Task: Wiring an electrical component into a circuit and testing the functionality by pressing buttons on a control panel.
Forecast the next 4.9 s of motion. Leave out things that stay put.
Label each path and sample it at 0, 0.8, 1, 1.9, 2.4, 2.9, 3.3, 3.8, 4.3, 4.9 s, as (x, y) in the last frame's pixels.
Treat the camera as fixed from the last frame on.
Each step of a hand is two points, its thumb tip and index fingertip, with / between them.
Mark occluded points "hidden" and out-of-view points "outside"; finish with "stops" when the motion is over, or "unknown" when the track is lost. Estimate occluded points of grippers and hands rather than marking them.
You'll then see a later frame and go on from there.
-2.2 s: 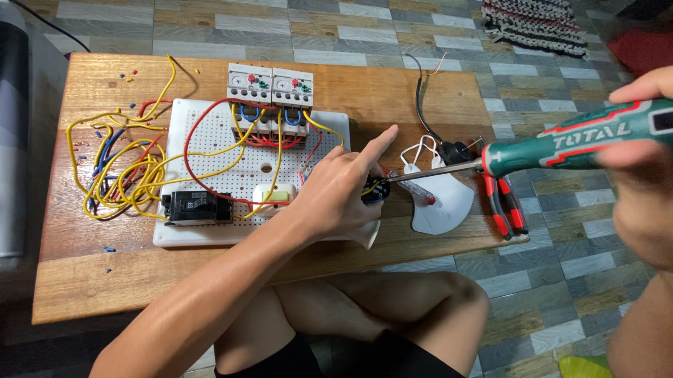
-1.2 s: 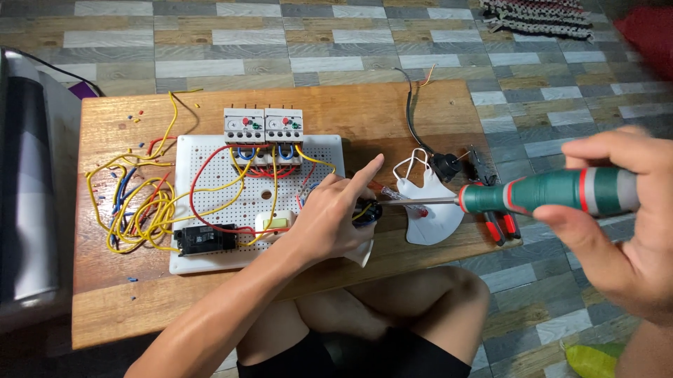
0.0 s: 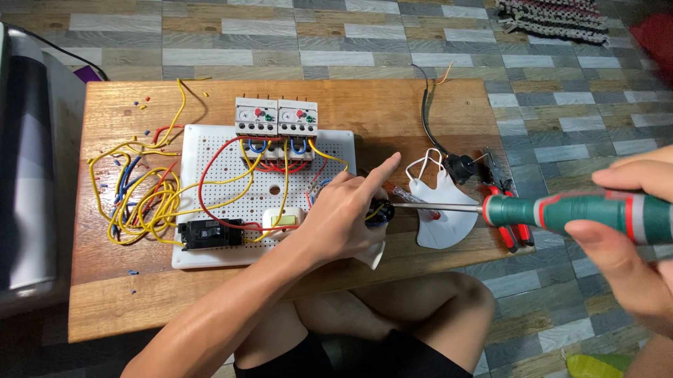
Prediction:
green and red screwdriver: (538, 212) (536, 198) (536, 193) (530, 204) (531, 196) (532, 202) (535, 197) (530, 202) (526, 203) (531, 208)
right hand: (580, 221)/(612, 169) (591, 192)/(611, 151) (584, 213)/(598, 169) (568, 220)/(593, 160) (566, 189)/(604, 153) (548, 205)/(599, 160) (573, 215)/(591, 154) (564, 225)/(588, 152) (568, 233)/(578, 165) (563, 237)/(590, 152)

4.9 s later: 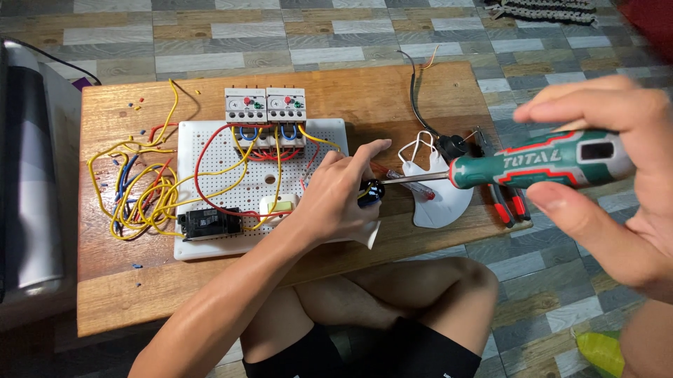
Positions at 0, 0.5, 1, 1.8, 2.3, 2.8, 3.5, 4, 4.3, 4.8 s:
green and red screwdriver: (503, 168) (502, 163) (495, 159) (495, 151) (503, 145) (497, 134) (503, 144) (506, 146) (508, 148) (511, 151)
left hand: (369, 205)/(386, 141) (372, 208)/(388, 145) (371, 207)/(390, 149) (370, 200)/(385, 149) (369, 195)/(379, 151) (366, 197)/(379, 151) (374, 192)/(380, 153) (373, 190)/(376, 158) stops
right hand: (534, 193)/(552, 107) (511, 172)/(558, 89) (495, 181)/(555, 107) (515, 163)/(555, 70) (514, 143)/(572, 73) (509, 133)/(571, 65) (519, 124)/(567, 82) (522, 120)/(574, 85) (531, 120)/(581, 91) (541, 119)/(589, 97)

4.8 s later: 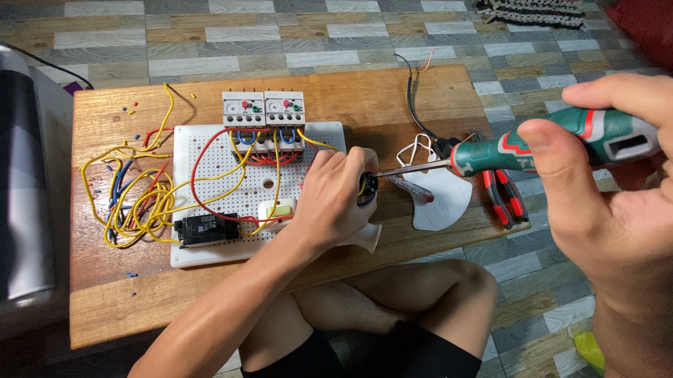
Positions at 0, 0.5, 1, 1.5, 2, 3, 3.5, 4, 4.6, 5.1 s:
green and red screwdriver: (503, 152) (585, 162) (410, 174) (381, 169) (349, 168) stops
black lamp socket body: (367, 185) (368, 171) (368, 174) (381, 184) (403, 188) (425, 186) (414, 178) (375, 152) (369, 148) (369, 148)
black lamp socket cap: hidden hidden hidden (348, 185) (348, 185) (345, 185) (349, 186) (354, 184) (370, 183) (392, 169)
left hand: (370, 190)/(370, 165) (382, 183)/(362, 137) (378, 185)/(362, 130) (387, 196)/(380, 136) (398, 199)/(391, 145) (319, 179)/(336, 174) (325, 175)/(341, 170) (331, 170)/(336, 171) (324, 167)/(325, 174) (306, 180)/(303, 179)
right hand: (531, 120)/(577, 98) outside/(654, 193) (416, 195)/(425, 200) (379, 196)/(396, 198) (391, 196)/(406, 170) (412, 190)/(420, 161) (399, 192)/(384, 170) (354, 197)/(361, 176) (362, 197)/(371, 174) (387, 180)/(393, 163)

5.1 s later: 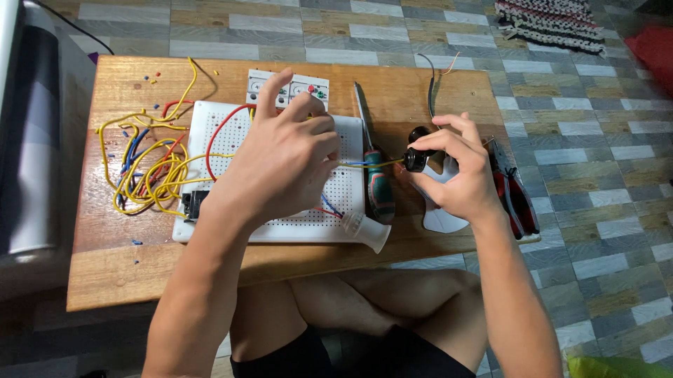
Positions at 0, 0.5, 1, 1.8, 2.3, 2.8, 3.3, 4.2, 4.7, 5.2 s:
black lamp socket body: (420, 136) (445, 188) (448, 187) (442, 184) (443, 188) (435, 189) (436, 183) (439, 187) (438, 186) (442, 183)
black lamp socket cap: (414, 160) (419, 185) (416, 189) (415, 184) (415, 190) (411, 191) (411, 188) (413, 188) (409, 188) (415, 182)
left hand: (331, 159)/(327, 157) (411, 200)/(426, 143) (414, 207)/(419, 177) (419, 208)/(420, 174) (414, 204)/(426, 192) (413, 210)/(416, 186) (408, 201)/(416, 182) (416, 208)/(424, 177) (409, 206)/(421, 179) (417, 189)/(427, 156)
right hand: (407, 171)/(416, 153) (412, 194)/(418, 169) (439, 203)/(466, 182) (432, 196)/(445, 173) (434, 202)/(442, 182) (433, 201)/(439, 190) (429, 192)/(433, 173) (431, 199)/(435, 181) (428, 193)/(432, 174) (432, 193)/(440, 169)

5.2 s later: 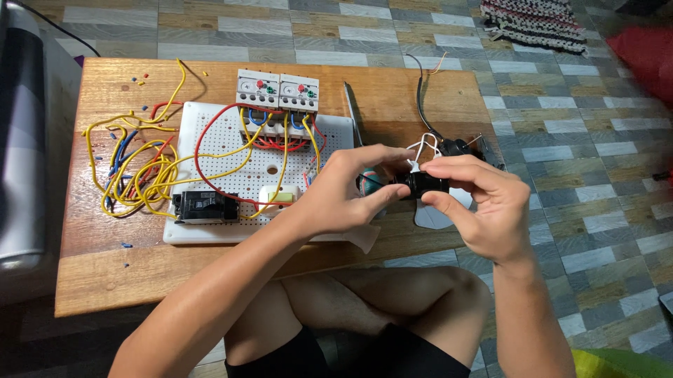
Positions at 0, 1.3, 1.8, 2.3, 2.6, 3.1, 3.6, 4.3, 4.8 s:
black lamp socket body: (430, 185) (426, 189) (425, 183) (416, 182) (423, 185) (427, 179) stops
left hand: (406, 191)/(415, 158) (400, 184)/(412, 157) (408, 205)/(415, 157) (404, 207)/(415, 159) (400, 194)/(419, 168) (399, 187)/(414, 142) (404, 196)/(423, 139) (410, 203)/(414, 170) (415, 204)/(414, 167)
right hand: (420, 195)/(428, 171) (419, 200)/(425, 178) (415, 191)/(424, 172) (407, 186)/(417, 169) (414, 193)/(420, 181) (415, 188)/(422, 171) (417, 190)/(427, 171) stops

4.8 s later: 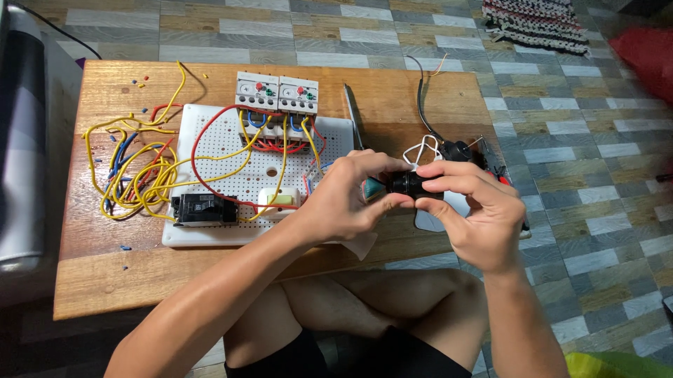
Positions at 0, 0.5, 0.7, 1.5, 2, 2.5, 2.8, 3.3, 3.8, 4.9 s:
black lamp socket body: (426, 185) (422, 179) (415, 181) hidden hidden hidden hidden (395, 178) stops
white pegboard with wired relay blocks: (265, 166) (265, 166) (265, 166) (265, 166) (261, 167) (263, 167) (261, 169) (252, 171) (241, 173) (246, 177)
left hand: (413, 206)/(411, 169) (279, 103)/(284, 83) (249, 104)/(260, 93) (263, 119)/(268, 89) (261, 114)/(258, 70) (263, 113)/(263, 74) (263, 117)/(250, 63) (242, 91)/(246, 72) (244, 101)/(243, 77) (238, 108)/(246, 79)
right hand: (413, 195)/(422, 186) (417, 196)/(418, 177) (418, 181)/(409, 171) (310, 110)/(300, 76) (299, 113)/(303, 66) (310, 114)/(311, 102) (311, 109)/(300, 95) (315, 96)/(291, 76) (303, 89)/(282, 72) (327, 106)/(314, 91)

